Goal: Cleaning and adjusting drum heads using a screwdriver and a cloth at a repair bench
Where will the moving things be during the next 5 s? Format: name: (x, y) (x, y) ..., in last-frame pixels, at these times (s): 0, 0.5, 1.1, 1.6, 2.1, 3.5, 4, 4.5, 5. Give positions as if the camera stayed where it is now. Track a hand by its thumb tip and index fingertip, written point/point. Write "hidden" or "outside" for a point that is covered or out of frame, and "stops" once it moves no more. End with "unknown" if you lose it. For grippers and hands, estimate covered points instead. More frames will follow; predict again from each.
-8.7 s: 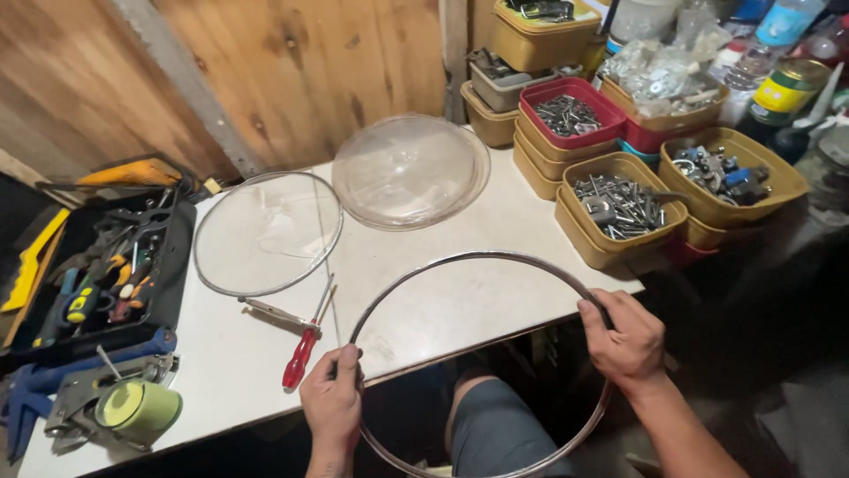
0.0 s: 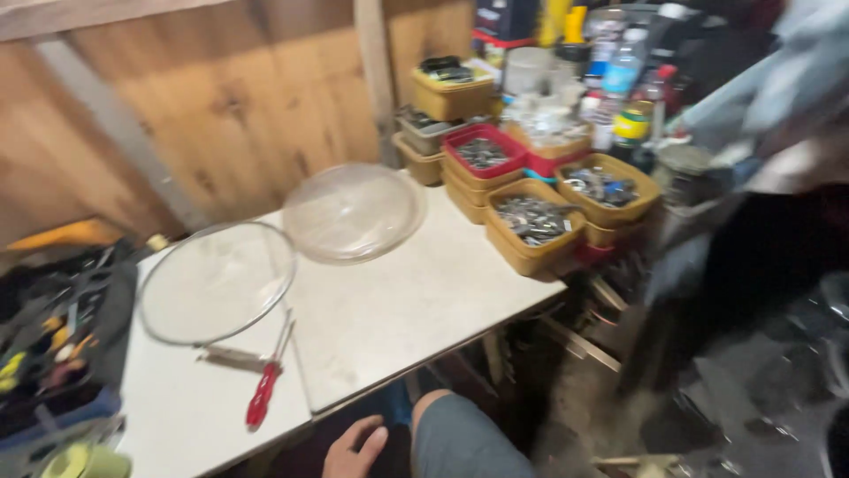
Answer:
grey and blue cloth: hidden hidden (393, 363) (398, 328) (418, 383) (360, 435) (363, 441) (347, 439) (311, 461)
left hand: (384, 432)/(382, 421) (373, 399)/(373, 375) (365, 355)/(378, 340) (385, 349)/(394, 340) (392, 358)/(402, 361) (349, 409)/(329, 380) outside/(301, 453) (338, 451)/(313, 435) outside/(287, 460)

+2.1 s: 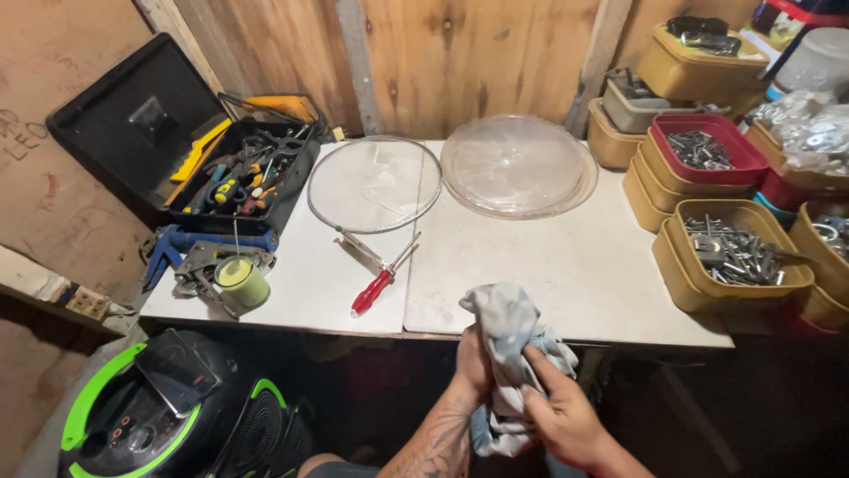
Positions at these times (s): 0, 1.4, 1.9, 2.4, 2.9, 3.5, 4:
grey and blue cloth: (512, 356) (444, 370) (444, 376) (429, 366) (396, 366) (485, 373) (638, 358)
left hand: (498, 320)/(505, 327) (445, 342)/(436, 309) (420, 410)/(389, 355) (421, 371)/(404, 346) (371, 368)/(377, 354) (436, 343)/(429, 322) (358, 307)/(357, 301)
right hand: (528, 389)/(527, 347) (437, 331)/(431, 334) (477, 316)/(444, 318) (439, 346)/(420, 372) (385, 394)/(381, 376) (492, 390)/(498, 377) (639, 371)/(690, 392)

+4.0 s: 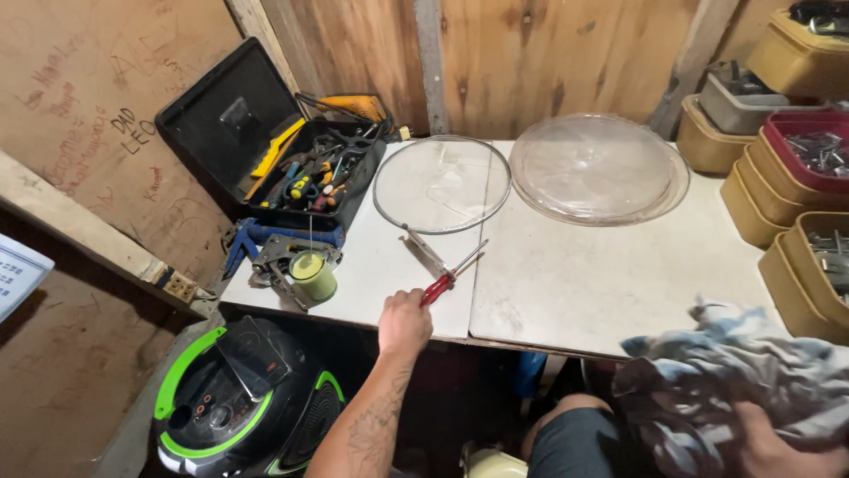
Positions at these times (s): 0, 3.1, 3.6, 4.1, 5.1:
grey and blue cloth: (736, 385) (763, 365) (789, 373) (815, 380) (465, 366)
red screwdriver with locking pliers clamped on: (444, 279) (420, 276) stops
right hand: (739, 400)/(803, 430) (746, 389)/(790, 376) unknown

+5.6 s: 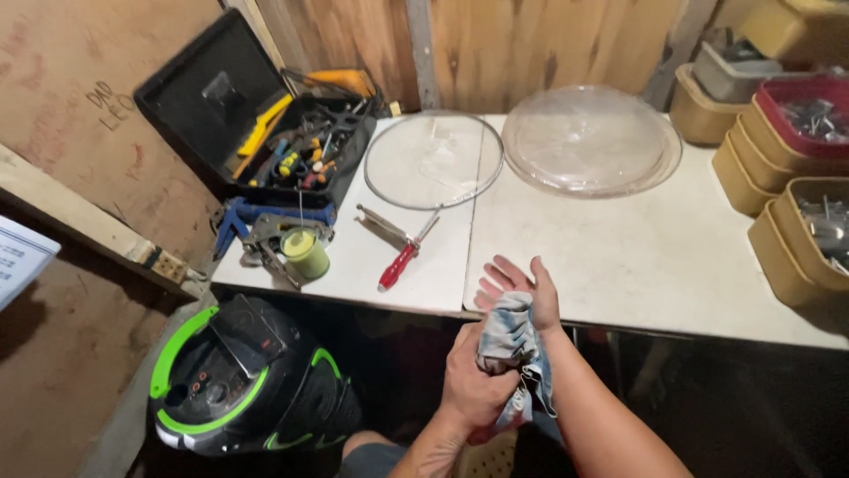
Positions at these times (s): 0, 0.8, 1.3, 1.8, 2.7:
grey and blue cloth: (511, 348) (450, 294) (480, 350) (492, 362) (509, 362)
left hand: (511, 366)/(503, 326) (446, 290)/(427, 274) (469, 341)/(469, 340) (484, 360)/(484, 359) (523, 365)/(497, 318)
right hand: (534, 259)/(495, 261) (520, 327)/(491, 317) (497, 338)/(473, 338) (487, 360)/(485, 335) (521, 315)/(495, 321)

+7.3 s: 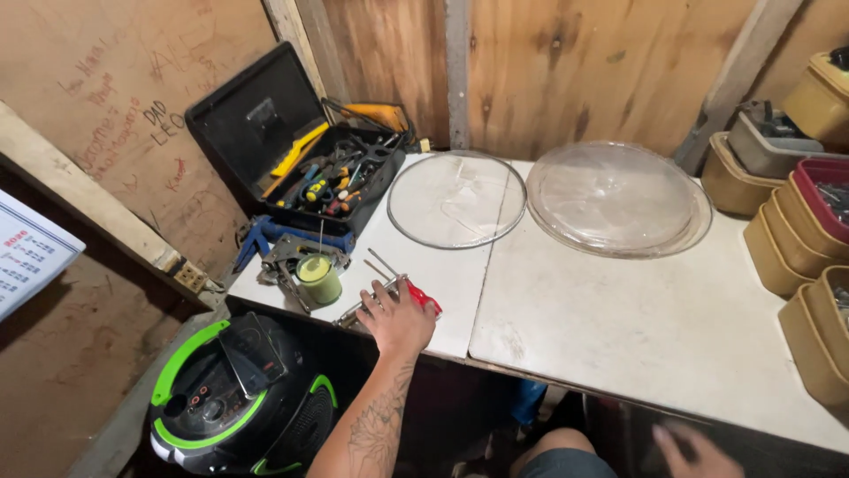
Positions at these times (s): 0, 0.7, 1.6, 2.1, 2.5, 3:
small clear drum head with metal rim: (456, 199) (456, 199) (464, 191) (460, 170) (454, 189) (493, 301)
left hand: (429, 306)/(399, 278) (479, 244)/(475, 250) (446, 218)/(448, 228) (449, 183)/(451, 190) (448, 206)/(448, 214) (498, 366)/(482, 361)
right hand: (656, 428)/(668, 423) (606, 336)/(610, 345) (601, 337)/(610, 350) (601, 336)/(611, 355) (604, 336)/(610, 354) (628, 346)/(623, 360)

